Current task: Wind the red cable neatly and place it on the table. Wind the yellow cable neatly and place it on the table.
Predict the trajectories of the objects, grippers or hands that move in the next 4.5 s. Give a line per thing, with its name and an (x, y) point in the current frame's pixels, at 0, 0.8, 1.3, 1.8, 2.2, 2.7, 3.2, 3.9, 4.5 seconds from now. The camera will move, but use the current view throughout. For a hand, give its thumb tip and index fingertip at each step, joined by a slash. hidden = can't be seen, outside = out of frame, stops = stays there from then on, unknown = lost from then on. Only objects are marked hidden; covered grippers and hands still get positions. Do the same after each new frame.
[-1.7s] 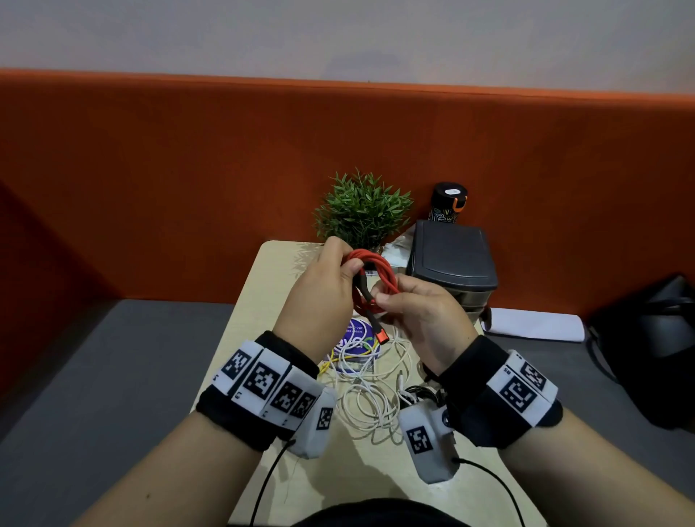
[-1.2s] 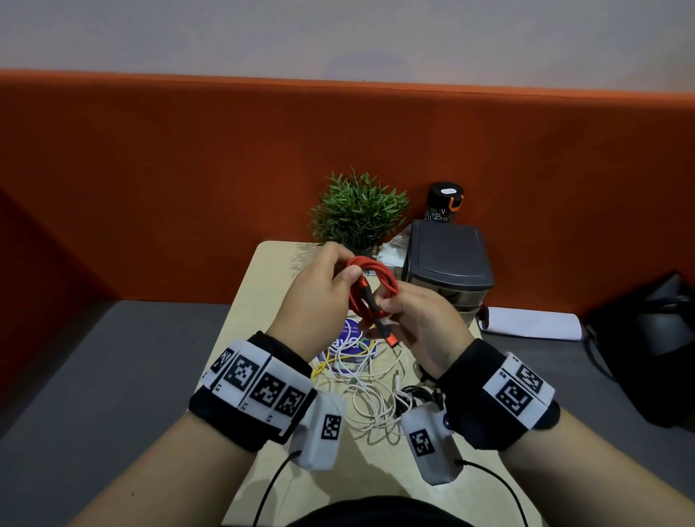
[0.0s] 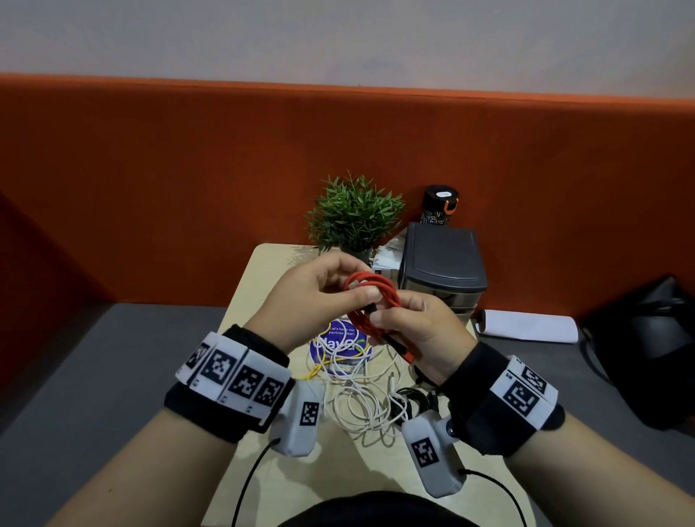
red cable: (372, 302) (373, 323) (382, 315) (399, 354) (440, 407) (441, 428) (424, 422) stops
yellow cable: (329, 354) (329, 354) (329, 354) (329, 354) (329, 354) (330, 341) (318, 360) (275, 350) (250, 310)
left hand: (378, 290)/(374, 277) (361, 294)/(375, 294) (374, 326)/(382, 301) (350, 363)/(355, 350) (318, 395)/(328, 394) (310, 388)/(324, 377) (305, 363)/(308, 358) (266, 364)/(276, 368) (288, 352)/(294, 343)
right hand: (370, 320)/(369, 315) (374, 356)/(368, 335) (387, 311)/(389, 316) (401, 353)/(406, 360) (448, 409)/(452, 408) (446, 428)/(455, 423) (402, 385)/(406, 381) (330, 322)/(340, 325) (324, 326)/(323, 312)

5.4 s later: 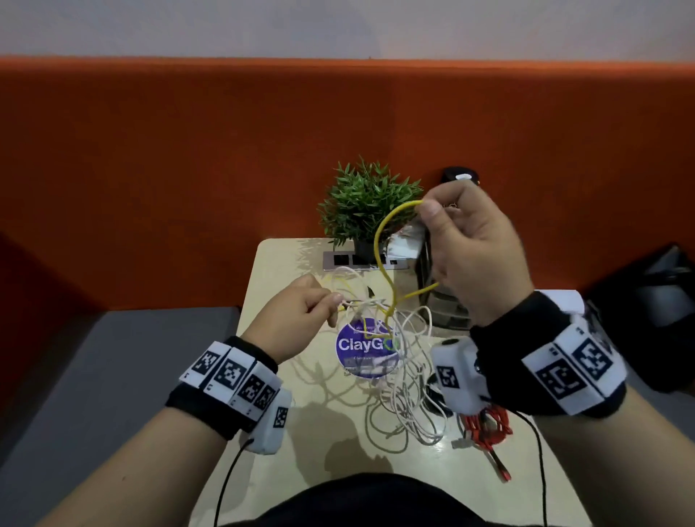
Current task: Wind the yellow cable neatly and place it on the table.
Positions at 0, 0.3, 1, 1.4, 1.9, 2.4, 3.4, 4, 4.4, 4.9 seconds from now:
yellow cable: (386, 277) (368, 269) (391, 200) (363, 244) (309, 258) (356, 265) (384, 249) (343, 235) (343, 246) (366, 276)
left hand: (338, 294)/(336, 322) (386, 299)/(398, 291) (313, 258)/(312, 284) (325, 235)/(363, 228) (293, 206)/(315, 195) (339, 260)/(361, 281) (356, 249)/(381, 260) (321, 216)/(359, 201) (347, 241)/(357, 213) (362, 276)/(374, 288)
right hand: (425, 202)/(423, 213) (396, 205)/(399, 218) (448, 166)/(448, 173) (405, 234)/(395, 245) (328, 299)/(304, 300) (366, 250)/(362, 243) (370, 251)/(382, 235) (353, 284)/(331, 291) (338, 300)/(344, 310) (391, 240)/(382, 225)

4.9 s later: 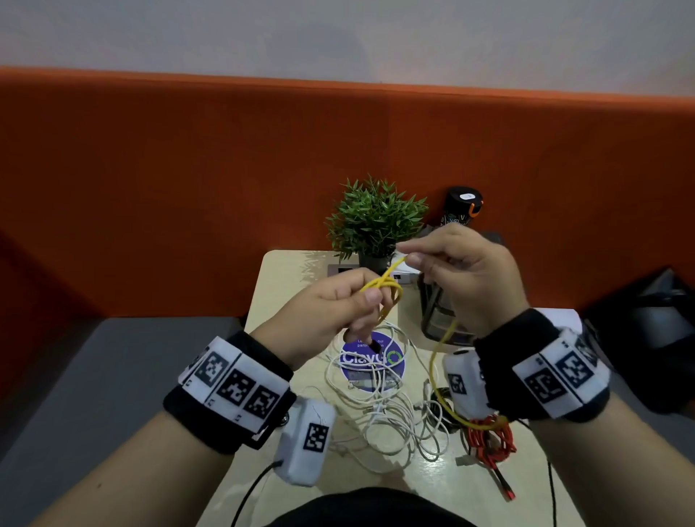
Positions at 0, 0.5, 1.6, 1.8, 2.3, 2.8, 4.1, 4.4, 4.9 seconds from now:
yellow cable: (383, 290) (342, 259) (373, 303) (372, 305) (371, 303) (379, 311) (375, 298) (386, 309) (381, 300)
left hand: (379, 290)/(390, 303) (334, 245)/(353, 228) (362, 279)/(363, 309) (370, 274)/(364, 308) (363, 268)/(361, 302) (365, 280)/(363, 301) (368, 277)/(362, 302) (383, 289)/(370, 309) (366, 270)/(365, 289)
right hand: (406, 256)/(398, 242) (368, 314)/(344, 304) (389, 279)/(388, 280) (395, 279)/(377, 268) (376, 296)/(367, 299) (390, 306)/(378, 273) (381, 314)/(372, 302) (379, 319)/(373, 315) (376, 304)/(379, 317)

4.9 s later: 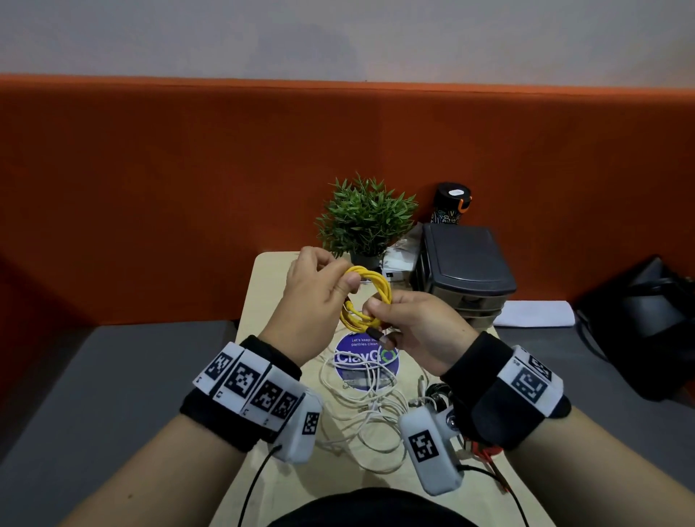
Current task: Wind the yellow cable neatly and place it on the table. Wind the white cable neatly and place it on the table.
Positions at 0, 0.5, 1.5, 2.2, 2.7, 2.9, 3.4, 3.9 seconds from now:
yellow cable: (366, 299) (378, 302) (386, 361) (470, 488) (475, 468) (476, 472) (466, 469) (466, 469)
white cable: (372, 413) (372, 413) (372, 413) (372, 413) (372, 413) (372, 413) (376, 405) (392, 346)
left hand: (353, 269)/(354, 288) (364, 279)/(366, 301) (377, 356)/(377, 325) (370, 470)/(372, 457) (353, 463)/(353, 461) (352, 479)/(352, 456) (338, 413)/(342, 414) (313, 397)/(337, 407)
right hand: (365, 303)/(367, 316) (360, 345)/(378, 337) (396, 328)/(391, 332) (467, 464)/(470, 472) (470, 453)/(486, 465) (462, 439)/(484, 451) (425, 404)/(411, 400) (431, 292)/(425, 276)

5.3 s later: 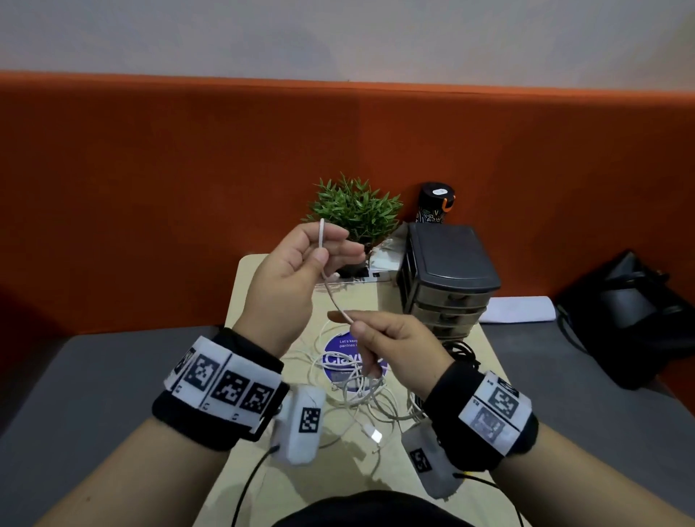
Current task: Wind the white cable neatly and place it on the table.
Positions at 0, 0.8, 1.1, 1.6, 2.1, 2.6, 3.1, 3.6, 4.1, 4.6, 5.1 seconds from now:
white cable: (328, 277) (330, 263) (335, 275) (356, 265) (318, 262) (364, 279) (317, 263) (367, 300) (367, 297) (359, 308) (370, 310)
left hand: (321, 251)/(346, 238) (331, 253)/(354, 220) (339, 278)/(358, 250) (345, 260)/(378, 264) (320, 253)/(334, 243) (358, 278)/(383, 289) (322, 257)/(338, 244) (370, 299)/(368, 318) (355, 283)/(362, 312) (343, 282)/(346, 313) (360, 290)/(359, 314)
right hand: (351, 325)/(332, 315) (352, 313)/(337, 321) (340, 330)/(341, 343) (372, 265)/(357, 267) (339, 329)/(333, 351) (384, 251)/(374, 256) (332, 329)/(317, 341) (374, 288)/(373, 299) (389, 306)/(353, 282) (363, 307)/(358, 295) (368, 309)/(369, 293)

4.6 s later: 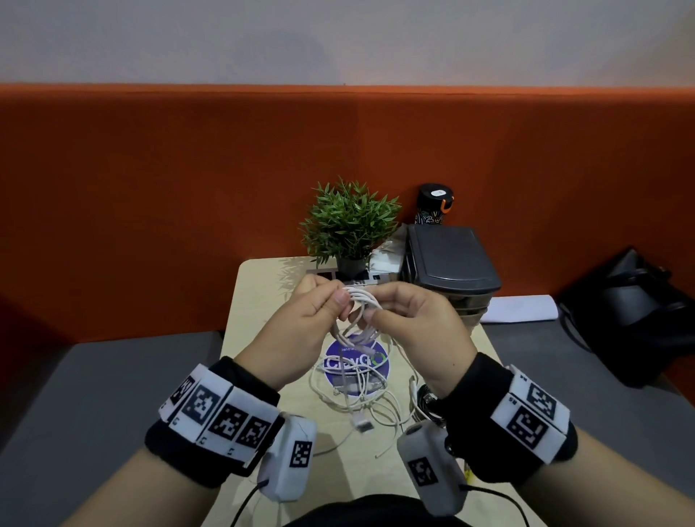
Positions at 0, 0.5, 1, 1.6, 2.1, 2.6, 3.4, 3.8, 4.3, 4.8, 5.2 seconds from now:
white cable: (358, 313) (369, 314) (373, 321) (362, 312) (374, 320) (377, 324) (375, 318) (359, 304) (365, 302) (373, 304) (341, 289)
left hand: (342, 287)/(345, 318) (359, 294)/(358, 318) (363, 301)/(351, 310) (350, 288)/(339, 315) (361, 296)/(355, 321) (370, 299)/(361, 316) (363, 295)/(357, 313) (346, 279)/(340, 299) (358, 284)/(361, 302) (368, 291)/(360, 307) (325, 263)/(330, 283)
right hand: (362, 312)/(357, 300) (367, 313)/(368, 297) (376, 331)/(360, 312) (389, 322)/(385, 319) (376, 326)/(362, 291) (372, 336)/(369, 341) (379, 333)/(362, 305) (352, 363)/(357, 277) (369, 302)/(364, 291) (361, 337)/(372, 290) (364, 352)/(366, 305)

